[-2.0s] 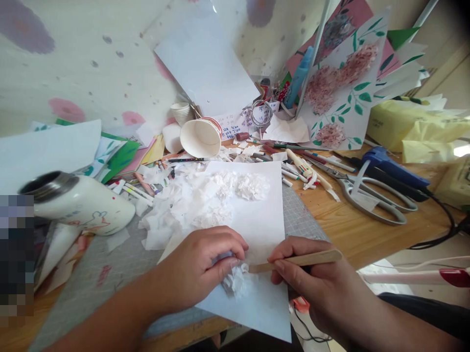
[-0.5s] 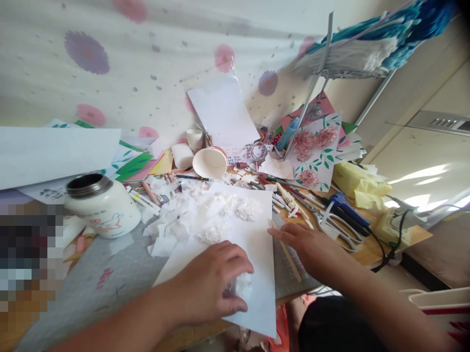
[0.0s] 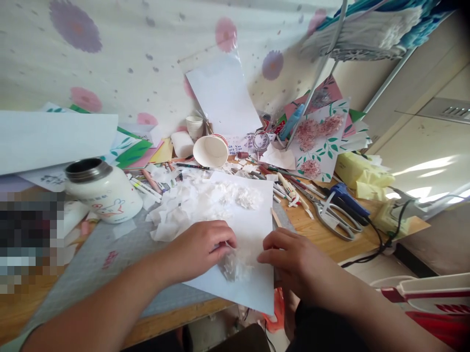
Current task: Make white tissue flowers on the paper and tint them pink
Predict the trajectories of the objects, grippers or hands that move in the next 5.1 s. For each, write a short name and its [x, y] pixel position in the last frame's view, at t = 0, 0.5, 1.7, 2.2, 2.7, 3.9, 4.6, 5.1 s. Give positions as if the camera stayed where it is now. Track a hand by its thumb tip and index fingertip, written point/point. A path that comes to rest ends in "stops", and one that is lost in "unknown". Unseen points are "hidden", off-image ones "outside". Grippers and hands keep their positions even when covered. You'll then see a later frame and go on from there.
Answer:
blue hot glue gun: [350, 200] [350, 200] [350, 200] [343, 195] [372, 192] [298, 268] [310, 274] [310, 279]
left hand: [230, 246]/[234, 252] [235, 288]/[262, 271] [234, 261]/[245, 249] [227, 264]/[253, 241] [238, 266]/[251, 266] [239, 264]/[246, 264] stops
right hand: [277, 262]/[256, 267] [324, 224]/[311, 224] [338, 219]/[331, 215] [346, 198]/[349, 194] [368, 198]/[367, 202] [295, 282]/[295, 282] [294, 282]/[298, 289] [291, 285]/[296, 292]

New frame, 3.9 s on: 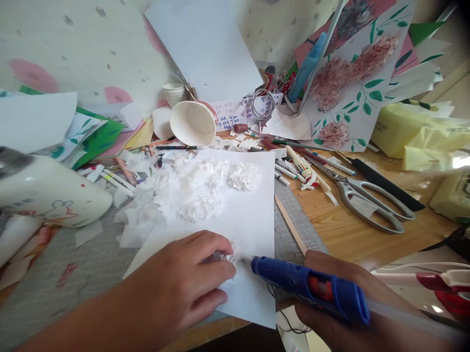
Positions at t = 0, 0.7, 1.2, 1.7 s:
blue hot glue gun: [312, 285] [331, 295] [332, 305] [325, 303]
right hand: [308, 307]/[307, 308] [306, 304]/[312, 315] [302, 313]/[309, 322] [304, 313]/[313, 321]

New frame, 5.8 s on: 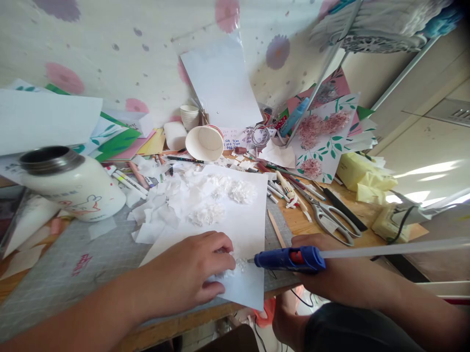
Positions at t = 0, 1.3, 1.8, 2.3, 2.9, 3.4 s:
wooden craft stick: [277, 230] [277, 230] [277, 230] [273, 218] [271, 202] [260, 204]
blue hot glue gun: [290, 259] [357, 190] [361, 206] stops
white paper sheet with tissue flowers: [229, 225] [229, 225] [229, 225] [224, 232] [214, 234] [215, 229]
right hand: [302, 272]/[298, 280] [350, 197]/[354, 195] [322, 237]/[318, 238] [278, 244]/[272, 229] [266, 215]/[262, 204] [254, 203]/[252, 201]

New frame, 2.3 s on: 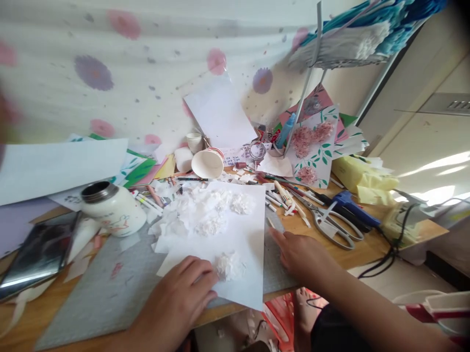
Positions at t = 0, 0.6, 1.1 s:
wooden craft stick: [272, 225] [268, 210] [258, 213]
left hand: [209, 286]/[218, 284] [156, 271]/[177, 270] [160, 280]/[176, 276]
right hand: [278, 250]/[273, 236] [265, 223]/[262, 213] [253, 212]/[251, 211]

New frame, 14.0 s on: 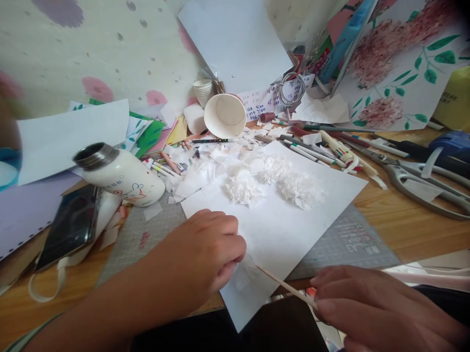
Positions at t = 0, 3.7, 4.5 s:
left hand: [230, 254]/[229, 269] [248, 251]/[239, 266] [250, 252]/[242, 268]

